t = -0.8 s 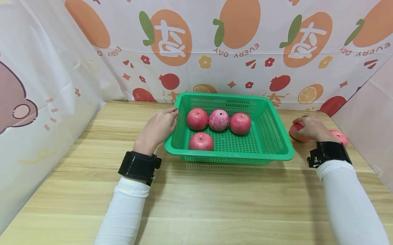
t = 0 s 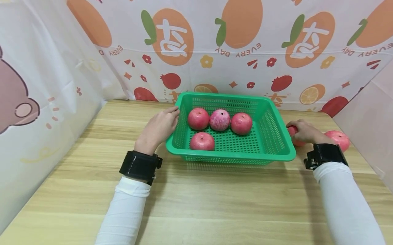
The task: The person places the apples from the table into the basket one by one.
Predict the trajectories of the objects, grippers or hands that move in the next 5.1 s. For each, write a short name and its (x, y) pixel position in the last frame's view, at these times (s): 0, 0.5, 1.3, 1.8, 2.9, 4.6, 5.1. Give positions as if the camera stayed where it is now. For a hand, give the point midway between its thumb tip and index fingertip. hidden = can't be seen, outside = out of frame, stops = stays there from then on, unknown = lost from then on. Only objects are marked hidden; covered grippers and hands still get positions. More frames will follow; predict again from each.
red apple: (298, 135) (298, 131) (300, 125) (298, 106) (270, 109) (249, 115) (244, 119)
right hand: (281, 133) (284, 127) (286, 119) (282, 100) (251, 104) (230, 113) (225, 117)

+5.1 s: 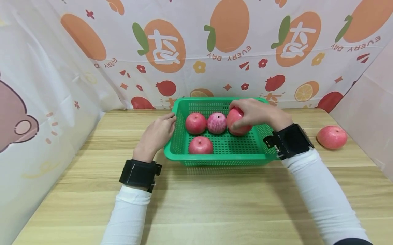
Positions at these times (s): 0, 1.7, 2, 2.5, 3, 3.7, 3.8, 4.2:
red apple: (239, 120) (232, 135) (232, 138) (231, 141) (231, 142) (230, 144) stops
right hand: (221, 120) (212, 137) (212, 140) (211, 141) (211, 144) stops

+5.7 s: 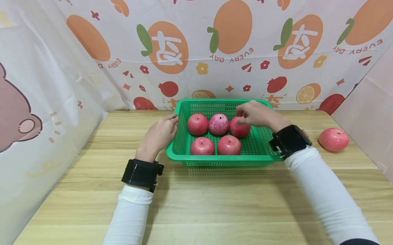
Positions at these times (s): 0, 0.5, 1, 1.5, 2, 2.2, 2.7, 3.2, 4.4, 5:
right hand: (227, 121) (238, 116) (246, 114) (254, 114) (262, 118) (263, 118) (268, 118) (274, 119) (293, 124) (306, 127)

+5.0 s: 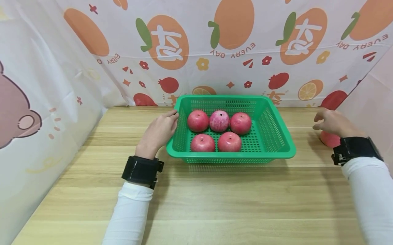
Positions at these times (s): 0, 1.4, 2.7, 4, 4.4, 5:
red apple: (332, 137) (331, 138) (319, 112) (301, 103) (295, 100) (286, 104)
right hand: (307, 124) (318, 135) (305, 108) (286, 98) (279, 98) (269, 101)

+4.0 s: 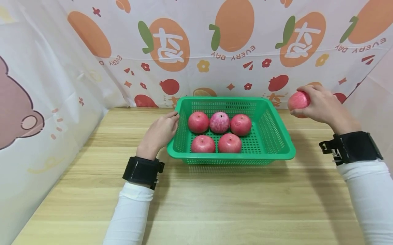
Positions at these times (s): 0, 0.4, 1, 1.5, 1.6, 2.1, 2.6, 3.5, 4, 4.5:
red apple: (300, 104) (294, 102) (285, 105) (274, 105) (271, 105) (261, 109) (256, 116) (254, 128) (254, 132) (253, 138)
right hand: (285, 100) (279, 99) (269, 103) (259, 104) (256, 105) (246, 109) (240, 117) (235, 127) (236, 130) (237, 140)

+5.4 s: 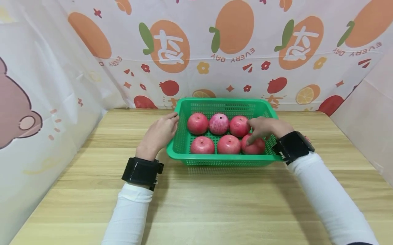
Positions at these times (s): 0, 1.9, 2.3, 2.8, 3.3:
right hand: (237, 138) (268, 122) stops

